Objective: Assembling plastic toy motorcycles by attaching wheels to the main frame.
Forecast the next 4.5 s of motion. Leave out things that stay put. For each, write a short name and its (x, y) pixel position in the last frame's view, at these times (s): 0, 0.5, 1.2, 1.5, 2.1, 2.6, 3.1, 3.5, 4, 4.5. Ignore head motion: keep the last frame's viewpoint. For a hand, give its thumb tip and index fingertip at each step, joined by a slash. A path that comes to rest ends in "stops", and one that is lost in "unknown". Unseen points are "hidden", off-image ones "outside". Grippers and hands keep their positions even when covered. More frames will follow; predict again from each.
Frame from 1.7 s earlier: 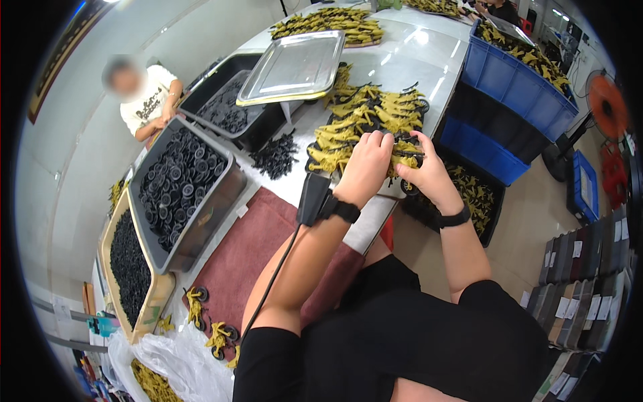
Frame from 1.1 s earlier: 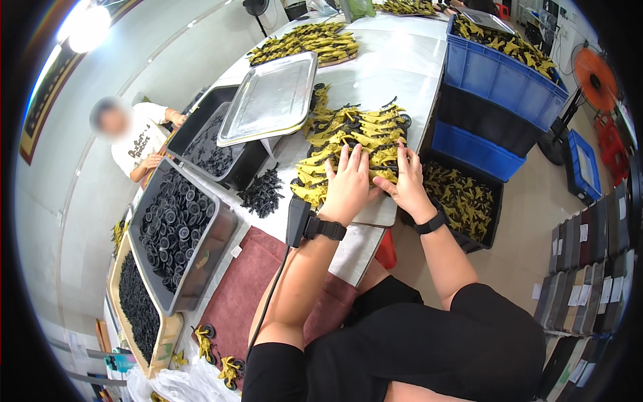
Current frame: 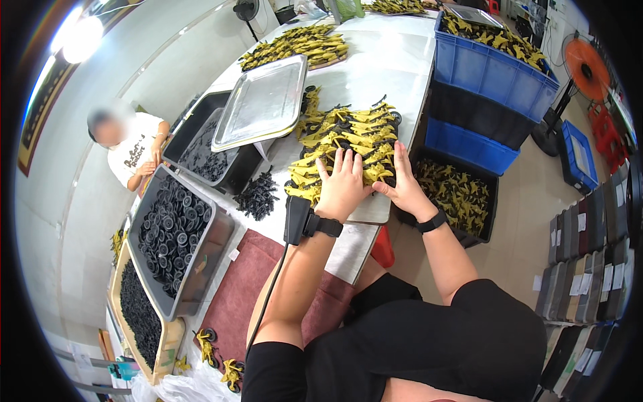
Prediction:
yellow toy motorcycle: (207, 348) (207, 348) (207, 348) (207, 348) (207, 348) (208, 335) (235, 364) (259, 378) (266, 350) (372, 181)
yellow toy motorcycle: (232, 374) (232, 374) (232, 374) (232, 374) (232, 374) (232, 374) (235, 377) (256, 387) (265, 358) (373, 191)
yellow toy motorcycle: (255, 389) (255, 389) (255, 389) (255, 389) (255, 389) (255, 389) (255, 389) (262, 390) (269, 363) (372, 204)
left hand: (371, 190)/(354, 155) (389, 195)/(365, 145) (396, 185)/(371, 143) (395, 182)/(370, 142) (233, 341)/(224, 327) (218, 343)/(200, 334) (243, 376)/(221, 360) (267, 391)/(239, 377) (280, 354)/(253, 336) (355, 194)/(353, 168)
right hand: (373, 187)/(399, 143) (386, 131)/(385, 128) (371, 131)/(380, 128) (378, 126)/(381, 124) (302, 238)/(291, 232) (263, 361)/(253, 354) (271, 372)/(268, 359) (274, 371)/(268, 357) (260, 354)/(264, 345) (371, 205)/(374, 176)

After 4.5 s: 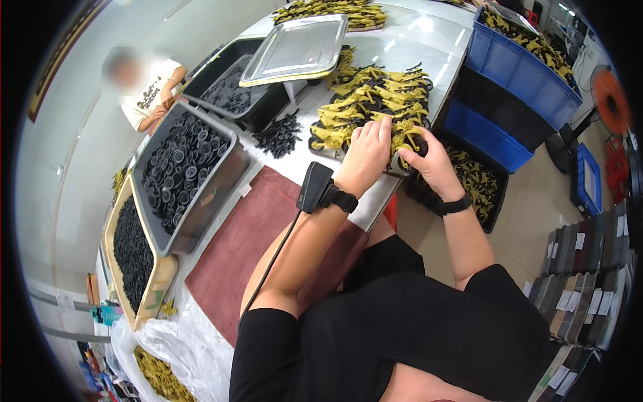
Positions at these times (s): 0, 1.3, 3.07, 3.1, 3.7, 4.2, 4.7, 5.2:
yellow toy motorcycle: (402, 133) (390, 142) stops
yellow toy motorcycle: (402, 142) (391, 157) (385, 155) stops
yellow toy motorcycle: (400, 153) (336, 154) (336, 136) (336, 136) (340, 141) (343, 143) (339, 141) (336, 141)
left hand: (382, 144)/(385, 119) (373, 164)/(376, 147) (324, 144)/(330, 128) (324, 144)/(330, 128) (332, 150)/(333, 128) (352, 166)/(339, 126) (347, 161)/(318, 124) (339, 174)/(313, 134)
right hand: (398, 154)/(403, 130) (403, 170)/(413, 169) (395, 168)/(417, 143) stops

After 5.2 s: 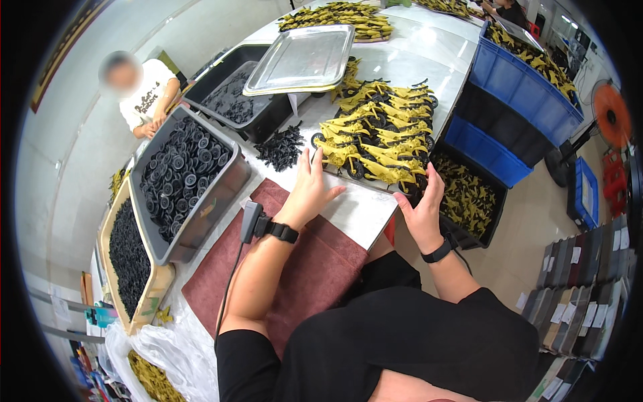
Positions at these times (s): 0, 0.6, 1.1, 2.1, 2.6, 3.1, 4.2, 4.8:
handful of yellow motorcycle frames: hidden hidden (159, 372) (161, 364) (169, 361) (193, 354) hidden hidden
yellow plastic motorcycle frame: hidden hidden hidden hidden hidden (176, 342) (203, 313) (216, 296)
left hand: (340, 190)/(316, 149) (191, 341)/(166, 334) (178, 374)/(147, 372) (170, 365)/(153, 363) (181, 362)/(160, 350) (185, 354)/(174, 343) (190, 332)/(159, 313) (185, 309)/(174, 301)
right hand: (397, 195)/(432, 166) (378, 196)/(392, 178) (308, 238)/(298, 226) (312, 244)/(301, 234) (314, 239)/(304, 227) (274, 267)/(258, 263) (214, 314)/(217, 316) (219, 292)/(222, 294)

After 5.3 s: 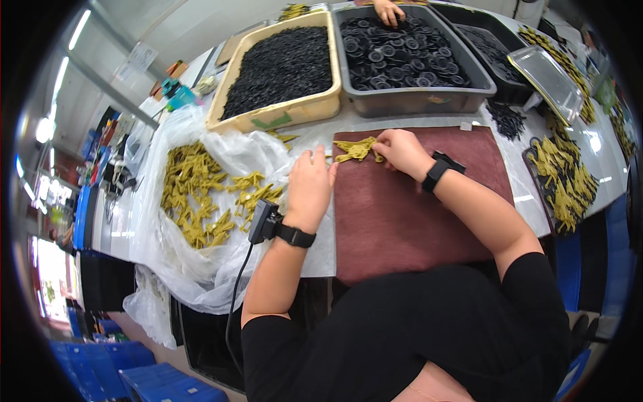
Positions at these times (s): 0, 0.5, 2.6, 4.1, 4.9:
yellow plastic motorcycle frame: hidden (249, 192) (425, 145) (431, 147) (431, 147)
yellow plastic motorcycle frame: hidden hidden (324, 185) (433, 176) (484, 146)
left hand: (331, 165)/(318, 151) (238, 205)/(246, 189) (337, 197)/(327, 172) (340, 189)/(321, 156) (326, 207)/(311, 168)
right hand: (376, 148)/(376, 143) (381, 156)/(376, 131) (443, 148)/(443, 151) (452, 178)/(446, 186) (502, 141)/(505, 131)

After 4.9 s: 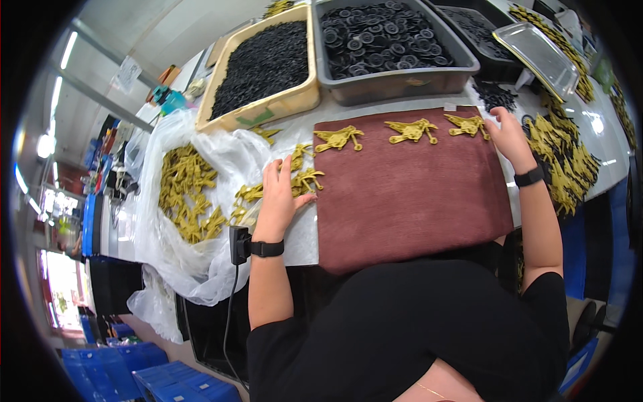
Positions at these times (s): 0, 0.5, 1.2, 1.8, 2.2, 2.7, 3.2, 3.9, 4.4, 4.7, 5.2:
yellow plastic motorcycle frame: (250, 192) (251, 191) (263, 185) (330, 186) (321, 192) (324, 194) (324, 189) (342, 180) (337, 182) stops
left hand: (310, 197)/(292, 160) (240, 198)/(239, 180) (269, 190)/(253, 169) (358, 212)/(321, 170) (341, 210)/(316, 175) (337, 206)/(326, 179) (322, 198)/(312, 177) (312, 190)/(305, 169) (299, 183)/(291, 168) (232, 217)/(234, 205) (226, 230)/(230, 212)
right hand: (486, 119)/(489, 109) (449, 382)/(420, 370) (386, 280)/(354, 275) (345, 198)/(338, 197) (333, 206)/(331, 209) (330, 204)/(330, 212) (335, 204)/(336, 212) (363, 182)/(363, 170) (368, 180)/(362, 156) (377, 178)/(367, 153) (370, 186)/(362, 165)

